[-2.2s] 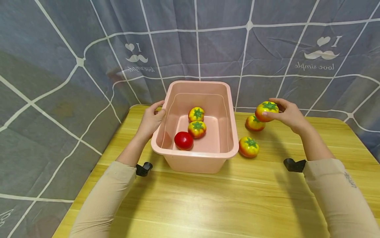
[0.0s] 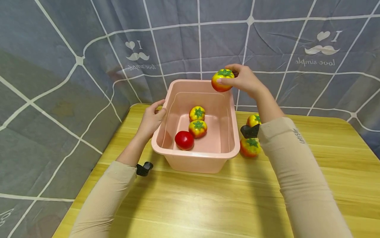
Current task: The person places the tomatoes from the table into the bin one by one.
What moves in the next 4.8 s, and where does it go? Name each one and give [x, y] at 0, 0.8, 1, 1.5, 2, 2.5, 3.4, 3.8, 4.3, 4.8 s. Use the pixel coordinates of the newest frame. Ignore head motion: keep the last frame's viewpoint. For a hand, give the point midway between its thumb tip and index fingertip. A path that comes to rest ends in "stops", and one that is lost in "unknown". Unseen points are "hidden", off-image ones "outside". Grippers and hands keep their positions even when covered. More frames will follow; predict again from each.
yellow-red tomato: [223, 81] [213, 78] [210, 82] [208, 88] [209, 89] [215, 122] stops
right hand: [220, 74] [210, 72] [207, 77] [205, 83] [207, 83] [207, 80] [230, 62] [241, 68] [252, 78] [260, 89]

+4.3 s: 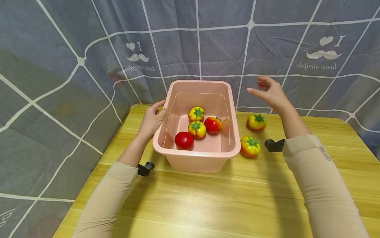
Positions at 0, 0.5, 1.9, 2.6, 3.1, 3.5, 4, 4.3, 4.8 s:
yellow-red tomato: [256, 122] [256, 122] [256, 123] [256, 123] [258, 120] [261, 113] [259, 108] [254, 104] [242, 103]
right hand: [251, 82] [259, 93] [260, 120] [257, 121] [259, 117] [263, 110] [261, 102] [255, 99] [244, 96]

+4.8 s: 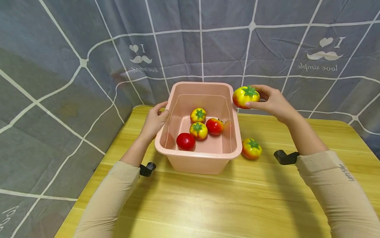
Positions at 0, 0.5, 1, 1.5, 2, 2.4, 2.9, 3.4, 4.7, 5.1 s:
yellow-red tomato: [246, 97] [231, 98] [222, 101] [216, 103] [212, 146] stops
right hand: [246, 95] [232, 97] [221, 101] [214, 103] [213, 105] [214, 103] [232, 102] [245, 114] [250, 142] [250, 144]

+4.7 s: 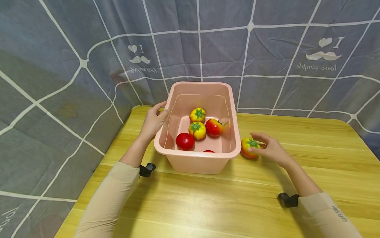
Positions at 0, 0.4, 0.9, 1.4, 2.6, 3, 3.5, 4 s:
yellow-red tomato: [250, 148] [251, 147] [251, 146] [251, 133] [242, 101] [233, 101] [224, 104] [216, 107]
right hand: [249, 142] [249, 144] [248, 144] [249, 131] [240, 99] [230, 99] [221, 102] [213, 106]

